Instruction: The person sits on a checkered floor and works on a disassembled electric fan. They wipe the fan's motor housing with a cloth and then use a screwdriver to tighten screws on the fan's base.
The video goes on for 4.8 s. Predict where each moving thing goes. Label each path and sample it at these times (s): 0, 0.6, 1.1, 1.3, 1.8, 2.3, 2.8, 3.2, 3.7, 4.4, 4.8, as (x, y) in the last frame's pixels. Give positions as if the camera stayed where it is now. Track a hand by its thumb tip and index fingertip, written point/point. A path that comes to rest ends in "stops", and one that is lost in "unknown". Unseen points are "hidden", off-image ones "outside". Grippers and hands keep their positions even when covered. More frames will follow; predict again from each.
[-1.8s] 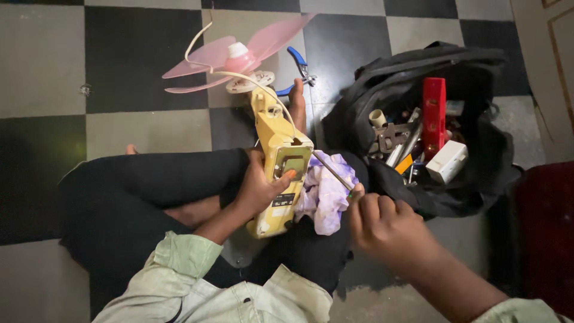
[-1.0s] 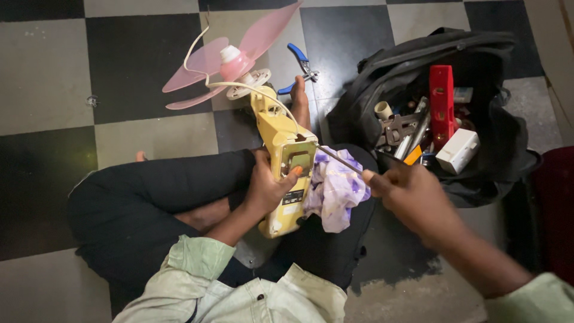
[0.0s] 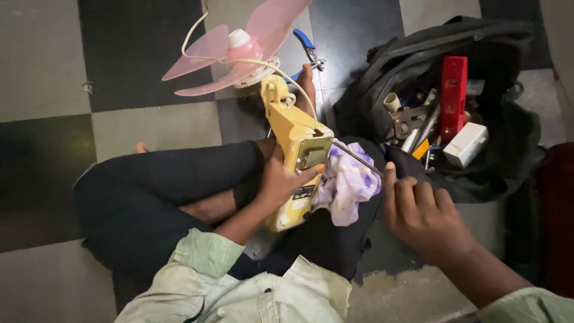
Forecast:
yellow electric fan with pink blades: (291, 128) (301, 127) (301, 123) (302, 125) (297, 126) (294, 117) (294, 115) (293, 113) (292, 116) (290, 117) (286, 112)
green-handled screwdriver: (377, 171) (390, 173) (395, 180) (378, 185) (387, 179) (379, 162) (372, 156) (372, 158) (371, 149) (366, 153) (378, 155)
left hand: (320, 169)/(300, 139) (331, 170)/(303, 152) (329, 168)/(300, 148) (328, 169)/(301, 150) (322, 168)/(304, 143) (317, 157)/(309, 137) (317, 156)/(311, 140) (317, 156)/(307, 134) (318, 156)/(307, 134) (316, 158)/(309, 138) (312, 154)/(308, 136)
right hand: (410, 187)/(394, 162) (396, 189)/(398, 186) (401, 170)/(385, 192) (378, 190)/(374, 201) (407, 214)/(397, 187) (399, 192)/(397, 166) (392, 182)/(394, 173) (390, 182)/(391, 165) (376, 158)/(390, 174) (393, 179)/(386, 162) (405, 166)/(397, 145)

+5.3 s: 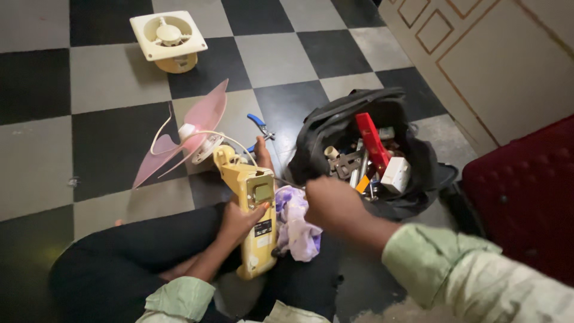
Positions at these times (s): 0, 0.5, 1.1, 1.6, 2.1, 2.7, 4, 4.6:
yellow electric fan with pink blades: (241, 175) (241, 178) (239, 172) (239, 175) (239, 175) (239, 180) (246, 189) (250, 192)
green-handled screwdriver: (301, 188) (302, 183) (305, 185) (294, 205) (294, 200) stops
left hand: (266, 205)/(259, 191) (262, 210)/(259, 198) (260, 204)/(219, 177) (213, 218)/(216, 209) (211, 207)/(203, 204) (238, 221)/(228, 217) (258, 183)/(266, 173) (261, 184)/(255, 180)
right hand: (313, 210)/(318, 201) (308, 178)/(318, 189) (309, 201)/(309, 185) (296, 213)/(300, 205) (297, 214)/(298, 205) (296, 212)/(299, 202) stops

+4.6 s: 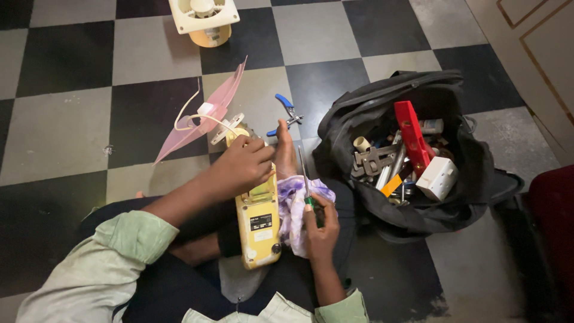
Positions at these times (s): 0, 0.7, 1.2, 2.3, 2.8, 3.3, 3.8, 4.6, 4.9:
yellow electric fan with pink blades: (256, 184) (243, 163) stops
green-handled screwdriver: (308, 194) (322, 206) (349, 191) (283, 172) (283, 172) (277, 179) (271, 183) (269, 184) (265, 187)
left hand: (269, 176)/(262, 171) (242, 170)/(227, 154) (242, 171)/(236, 160) (238, 173)/(240, 160) stops
right hand: (309, 207)/(312, 195) (324, 219)/(337, 217) (352, 203)/(356, 177) (284, 177)/(295, 163) (285, 175)/(295, 162) (277, 196)/(284, 179) (281, 200)/(280, 193) (287, 205)/(282, 196) (264, 216)/(269, 203)

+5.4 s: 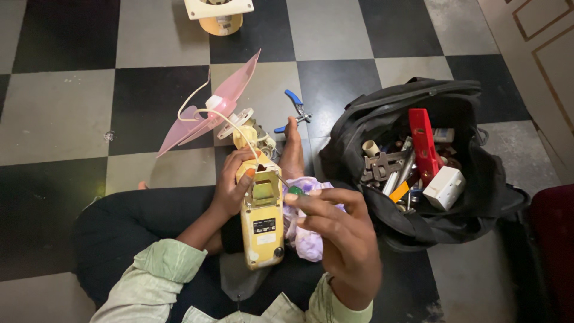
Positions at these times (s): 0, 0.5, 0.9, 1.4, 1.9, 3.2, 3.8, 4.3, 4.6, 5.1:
yellow electric fan with pink blades: (257, 164) (256, 165) (256, 165) (255, 165) (258, 166) (255, 165) (248, 168) (215, 177) (212, 180) (206, 163)
green-handled screwdriver: (294, 191) (292, 195) (294, 191) (293, 197) (294, 208) (292, 195) (340, 198) (341, 202) (320, 194) (245, 205)
left hand: (252, 172)/(255, 157) (251, 172)/(254, 158) (251, 172)/(253, 157) (251, 171)/(253, 156) (258, 176)/(259, 159) (274, 191)/(271, 185) (263, 209)/(236, 192) (193, 203)/(217, 197) (188, 211)/(215, 205) (177, 201)/(205, 197)
right hand: (303, 221)/(303, 216) (306, 224)/(308, 221) (303, 217)/(309, 213) (305, 243)/(306, 240) (300, 258)/(293, 237) (277, 265)/(272, 236) (373, 232)/(357, 203) (371, 203)/(345, 190) (353, 191)/(332, 184) (223, 213)/(238, 197)

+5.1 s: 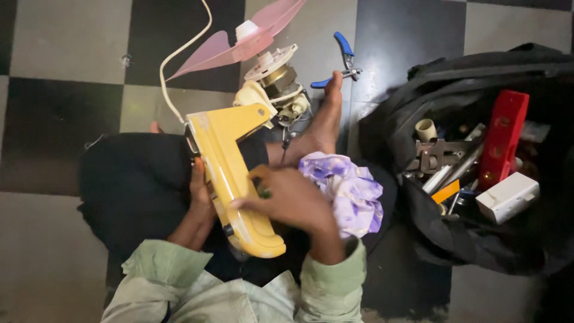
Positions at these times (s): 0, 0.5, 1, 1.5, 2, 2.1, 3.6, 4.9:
yellow electric fan with pink blades: (224, 127) (230, 154) (235, 151) stops
green-handled screwdriver: (265, 190) (287, 224) (303, 220) (307, 154) (291, 148) (292, 147) (295, 149) (289, 154)
left hand: (195, 165)/(227, 160) (221, 172)/(186, 144) (221, 157)/(217, 144) (222, 158)/(218, 146) (222, 158)/(219, 144) (221, 158)/(219, 145) (221, 163)/(221, 153) (218, 159)/(220, 154)
right hand: (236, 203)/(259, 176) (218, 233)/(248, 209) (240, 228)/(242, 196) (302, 154)/(307, 151) (303, 154)/(306, 147) (304, 151)/(308, 146) (303, 156)/(308, 150) (294, 165)/(301, 158)

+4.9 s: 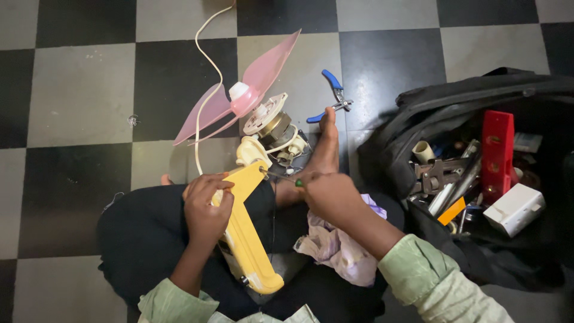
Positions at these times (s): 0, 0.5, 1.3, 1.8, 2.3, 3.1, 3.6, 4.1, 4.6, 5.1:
right hand: (300, 192)/(306, 185) (295, 186)/(299, 183) (300, 171)/(301, 152) (303, 191)/(301, 179) (298, 185)/(301, 176) (302, 180)/(298, 167) (308, 179)/(298, 169) (292, 179)/(294, 170) (306, 182)/(296, 165) (304, 176)/(300, 169)

